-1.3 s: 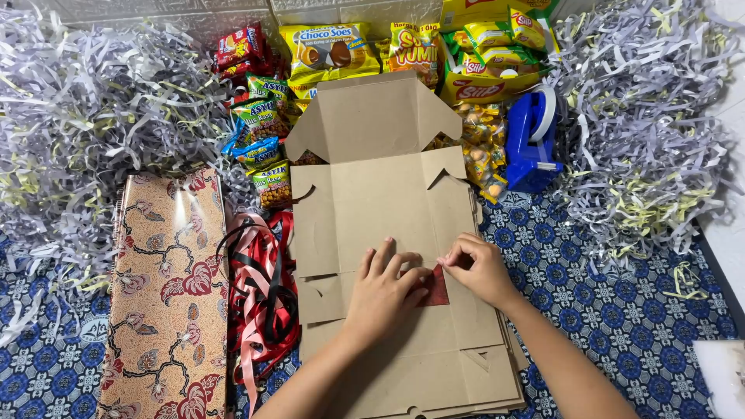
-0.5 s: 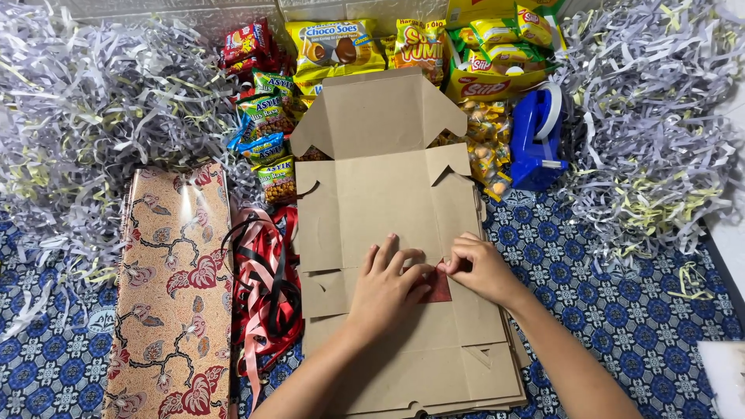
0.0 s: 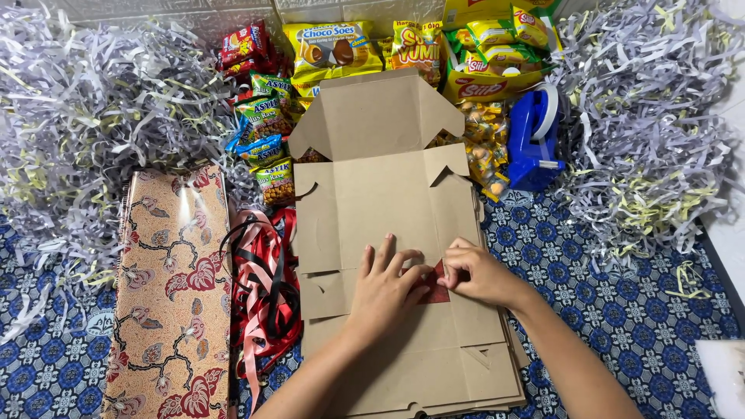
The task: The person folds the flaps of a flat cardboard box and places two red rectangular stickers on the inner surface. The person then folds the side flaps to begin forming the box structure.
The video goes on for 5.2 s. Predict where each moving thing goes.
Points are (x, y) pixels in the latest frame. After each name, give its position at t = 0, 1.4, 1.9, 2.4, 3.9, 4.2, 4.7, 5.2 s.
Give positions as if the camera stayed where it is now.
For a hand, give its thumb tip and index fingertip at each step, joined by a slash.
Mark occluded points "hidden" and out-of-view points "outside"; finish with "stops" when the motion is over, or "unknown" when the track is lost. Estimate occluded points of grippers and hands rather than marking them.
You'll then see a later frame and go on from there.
right hand: (441, 285)/(452, 289) (438, 264)/(449, 267) (443, 270)/(451, 274) (442, 276)/(452, 279) (440, 264)/(451, 268) (443, 275)/(453, 278) (440, 291)/(453, 293) (441, 307)/(459, 302)

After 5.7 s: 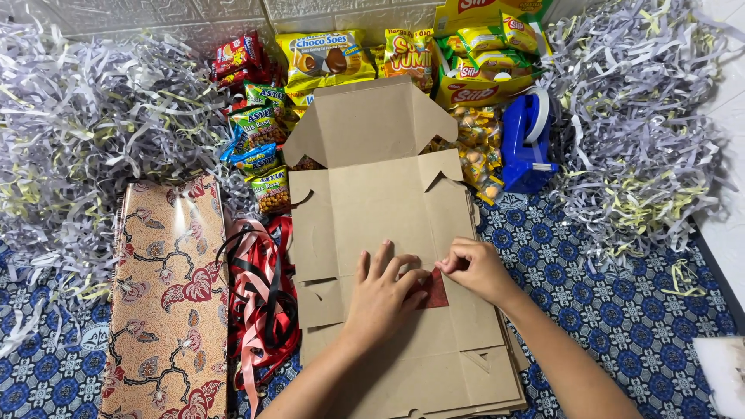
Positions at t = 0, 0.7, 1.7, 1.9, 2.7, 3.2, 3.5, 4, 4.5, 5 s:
left hand: (423, 295)/(425, 275) (424, 295)/(425, 275) (342, 295)/(312, 278) (340, 293)/(321, 279) (358, 295)/(374, 273) (357, 293)/(375, 272) (363, 291)/(373, 268) (363, 306)/(340, 282) (363, 304)/(343, 282) (358, 300)/(346, 282)
right hand: (441, 271)/(449, 272) (440, 297)/(457, 299) (442, 306)/(457, 301) (441, 306)/(457, 301) (428, 301)/(423, 285) (396, 312)/(382, 296) (395, 313)/(380, 293) (398, 314)/(381, 298) (397, 313)/(382, 301) (396, 312)/(387, 305)

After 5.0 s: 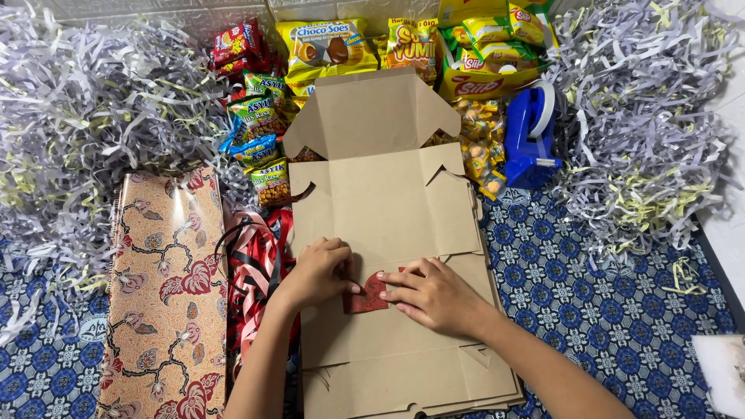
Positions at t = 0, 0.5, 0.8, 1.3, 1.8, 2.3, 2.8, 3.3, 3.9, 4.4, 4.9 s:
left hand: (358, 293)/(346, 275) (352, 279)/(347, 276) (351, 284)/(348, 279) (350, 275)/(348, 280) (342, 272)/(350, 273) (332, 278)/(353, 283) (351, 291)/(354, 284) (352, 301)/(353, 285) (358, 320)/(354, 285) (353, 311)/(361, 292) (356, 259)/(361, 255)
right hand: (396, 306)/(388, 298) (396, 305)/(388, 298) (395, 305)/(389, 299) (395, 306)/(388, 296) (396, 305)/(384, 290) (396, 305)/(385, 290) (395, 305)/(391, 295) (396, 305)/(391, 295) (397, 304)/(390, 294) (400, 303)/(386, 286) (439, 259)/(437, 244)

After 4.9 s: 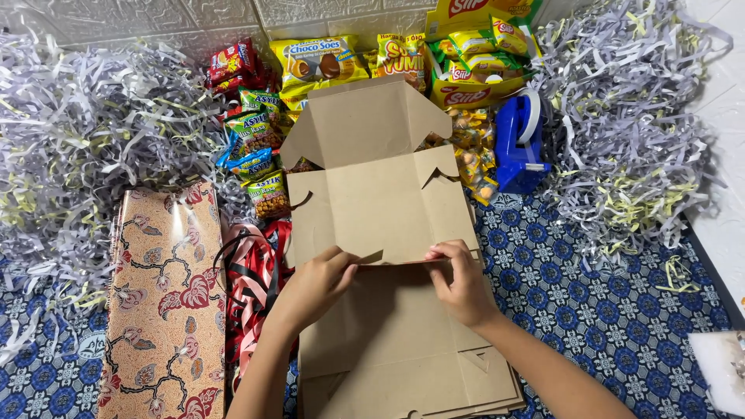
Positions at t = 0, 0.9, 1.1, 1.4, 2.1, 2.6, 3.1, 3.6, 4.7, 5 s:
left hand: (352, 267)/(357, 263) (346, 246)/(338, 230) (346, 250)/(353, 241) (364, 254)/(355, 240) (368, 258)/(377, 249) (355, 261)/(365, 249) (364, 262)/(361, 260) (367, 267)/(362, 258) (360, 266)/(381, 266) (360, 267)/(384, 265)
right hand: (434, 265)/(431, 250) (423, 246)/(416, 235) (423, 247)/(417, 240) (415, 246)/(420, 240) (404, 254)/(400, 249) (406, 254)/(402, 250) (406, 255)/(402, 250) (414, 249)/(406, 250) (431, 227)/(426, 220) (431, 234)/(431, 231)

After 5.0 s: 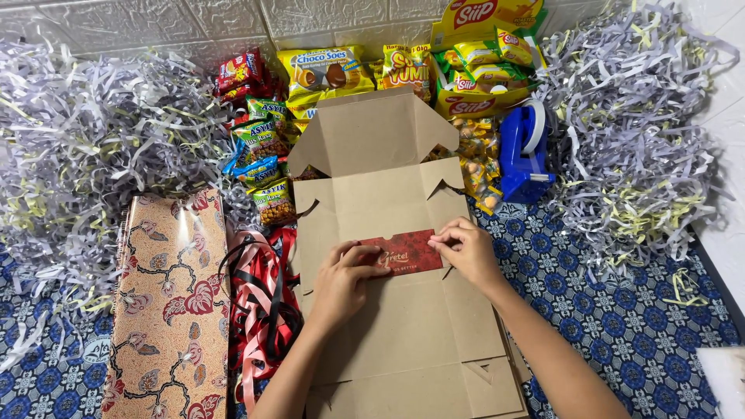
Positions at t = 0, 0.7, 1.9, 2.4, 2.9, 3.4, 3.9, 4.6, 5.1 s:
left hand: (363, 275)/(387, 273) (363, 275)/(387, 273) (365, 273)/(388, 273) (366, 269)/(386, 271) (368, 271)/(362, 254) (343, 251)/(346, 247) (345, 253)/(348, 249) (347, 260)/(349, 249) (348, 263)/(350, 249)
right hand: (434, 243)/(435, 240) (435, 256)/(438, 255) (438, 270)/(442, 269) (438, 271)/(441, 268) (408, 268)/(406, 265) stops

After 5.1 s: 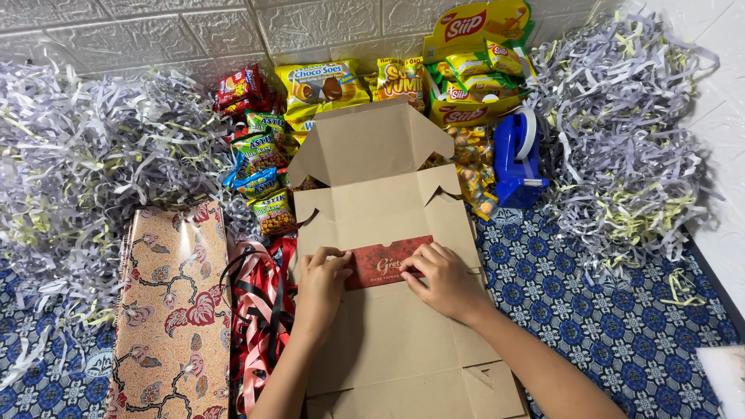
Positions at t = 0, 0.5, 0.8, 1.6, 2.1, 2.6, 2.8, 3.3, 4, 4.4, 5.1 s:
left hand: (347, 271)/(349, 256) (349, 275)/(349, 256) (350, 278)/(348, 255) (354, 280)/(350, 272) (353, 283)/(356, 278) (353, 284)/(356, 278) (354, 285)/(356, 276) (354, 286)/(355, 277) (371, 285)/(358, 285) (365, 277)/(358, 284) (366, 284)/(384, 274)

